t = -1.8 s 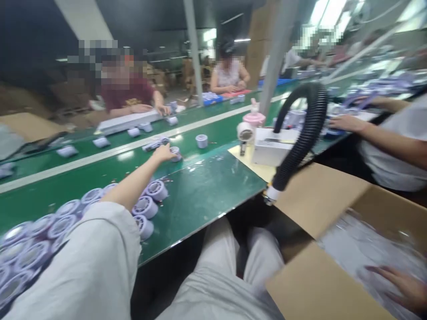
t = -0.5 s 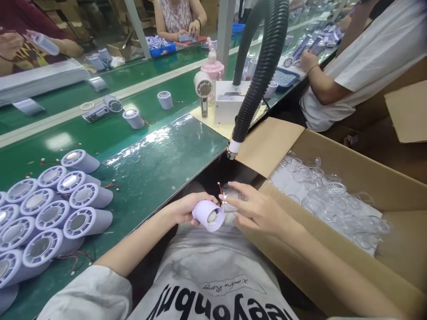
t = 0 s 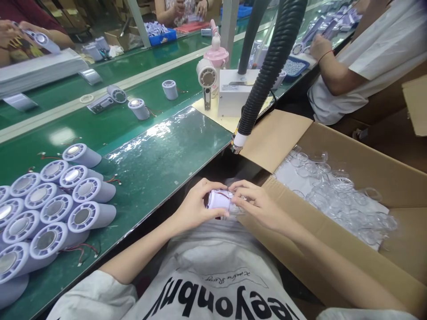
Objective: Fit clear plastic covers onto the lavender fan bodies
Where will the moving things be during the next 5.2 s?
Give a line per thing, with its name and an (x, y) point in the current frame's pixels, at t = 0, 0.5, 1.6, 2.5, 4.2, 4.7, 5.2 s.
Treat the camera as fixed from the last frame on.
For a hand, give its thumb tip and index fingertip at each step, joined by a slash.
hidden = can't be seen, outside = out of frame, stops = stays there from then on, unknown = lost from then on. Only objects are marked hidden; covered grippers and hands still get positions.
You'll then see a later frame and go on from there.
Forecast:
lavender fan body: (219, 202) (224, 202) (229, 208) (227, 205) (122, 111) stops
clear plastic cover: (235, 203) (237, 203) (239, 210) (237, 207) (84, 108) stops
lavender fan body: (81, 155) (81, 155) (81, 155) (81, 155) (81, 155) (111, 154) (123, 161)
left hand: (230, 212)/(226, 192) (227, 217)/(228, 186) (226, 233)/(232, 192) (227, 224)/(229, 191) unknown
right hand: (231, 199)/(234, 210) (236, 217)/(231, 199) (243, 201)/(237, 199) (247, 201)/(240, 190) unknown

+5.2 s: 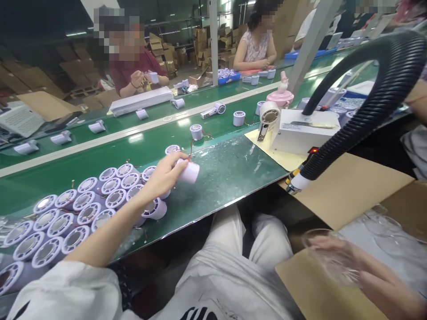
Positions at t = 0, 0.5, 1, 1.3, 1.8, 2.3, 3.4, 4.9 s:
lavender fan body: (187, 171) (252, 247) (261, 240) (271, 243) (273, 246) (277, 248) (290, 235) (285, 261)
clear plastic cover: (330, 256) (276, 239) (284, 244) (289, 248) (287, 255) (289, 254) (305, 244) (295, 267)
left hand: (190, 162)/(192, 163) (260, 240)/(265, 242) (272, 261)/(271, 229) (273, 269)/(278, 230) (272, 269)/(281, 226) (271, 275)/(282, 228) (281, 255)/(292, 216) (279, 285)/(297, 245)
right hand: (344, 258)/(318, 239) (278, 253)/(263, 238) (275, 249)/(278, 257) (289, 235)/(298, 254) (288, 271)/(284, 244) (294, 265)/(289, 242) (303, 259)/(304, 236) (303, 240)/(281, 274)

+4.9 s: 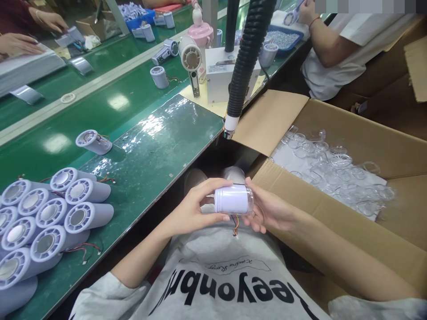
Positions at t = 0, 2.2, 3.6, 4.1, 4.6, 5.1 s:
lavender fan body: (232, 200) (151, 74) stops
clear plastic cover: (240, 200) (153, 77) stops
lavender fan body: (93, 141) (117, 150) (217, 192) (218, 193) (222, 197) (222, 200)
clear plastic cover: hidden (264, 170) (232, 188) (232, 195) (235, 196) (234, 200)
left hand: (228, 221)/(234, 183) (126, 160)/(111, 124) (222, 209)/(220, 175) (221, 214)/(220, 174) (222, 221)/(224, 179) (221, 225)/(223, 178)
right hand: (243, 177)/(231, 211) (258, 183)/(245, 166) (227, 179)/(234, 188) (232, 208)/(226, 185) (236, 205)/(231, 184) (235, 212)/(232, 187)

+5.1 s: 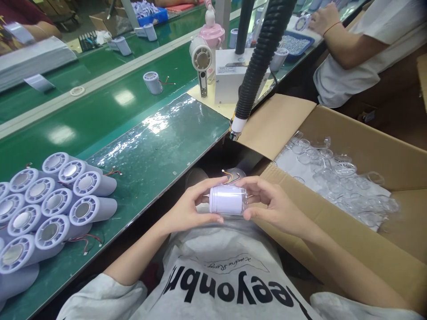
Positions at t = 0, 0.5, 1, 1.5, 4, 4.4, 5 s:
lavender fan body: (226, 200) (227, 202) (228, 205) (229, 206) (131, 98) stops
clear plastic cover: (238, 201) (238, 203) (238, 206) (238, 206) (133, 101) stops
lavender fan body: (94, 184) (94, 184) (94, 184) (94, 184) (66, 203) (160, 174) (214, 191)
left hand: (223, 225)/(228, 179) (224, 230)/(229, 182) (224, 233)/(232, 187) (224, 234)/(233, 190) (109, 183)/(92, 177) (144, 163)/(156, 168) (225, 207)/(221, 175)
right hand: (238, 213)/(236, 188) (242, 214)/(237, 190) (243, 193)/(239, 197) (239, 181)/(234, 213) unknown

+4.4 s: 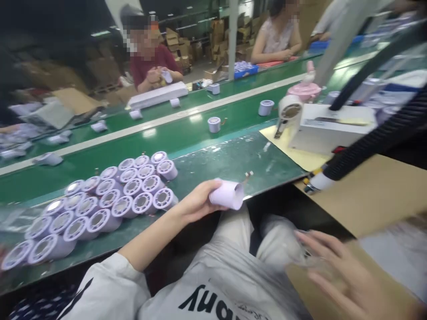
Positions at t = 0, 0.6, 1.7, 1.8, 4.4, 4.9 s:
lavender fan body: (227, 194) (278, 237) (289, 251) (289, 252) hidden (218, 126)
clear plastic cover: hidden (296, 249) (300, 259) (301, 260) hidden (219, 128)
left hand: (223, 182)/(225, 187) (286, 263)/(287, 223) (280, 276)/(296, 232) (280, 279)/(297, 234) unknown

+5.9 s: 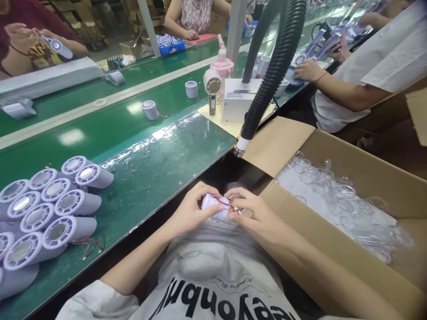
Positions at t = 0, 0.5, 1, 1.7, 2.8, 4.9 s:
lavender fan body: (216, 207) (220, 205) (224, 213) (225, 215) (226, 213) (130, 110)
clear plastic cover: (235, 206) (232, 206) (236, 215) (236, 216) (235, 214) (132, 114)
lavender fan body: hidden hidden hidden hidden (108, 192) (98, 197)
left hand: (224, 207)/(221, 199) (223, 222)/(224, 190) (223, 237)/(228, 194) (223, 239)/(229, 197) (223, 230)/(227, 193) (118, 186)/(112, 186)
right hand: (226, 214)/(230, 220) (232, 215)/(227, 205) (237, 228)/(232, 203) (240, 207)/(235, 205) (238, 228)/(230, 206) unknown

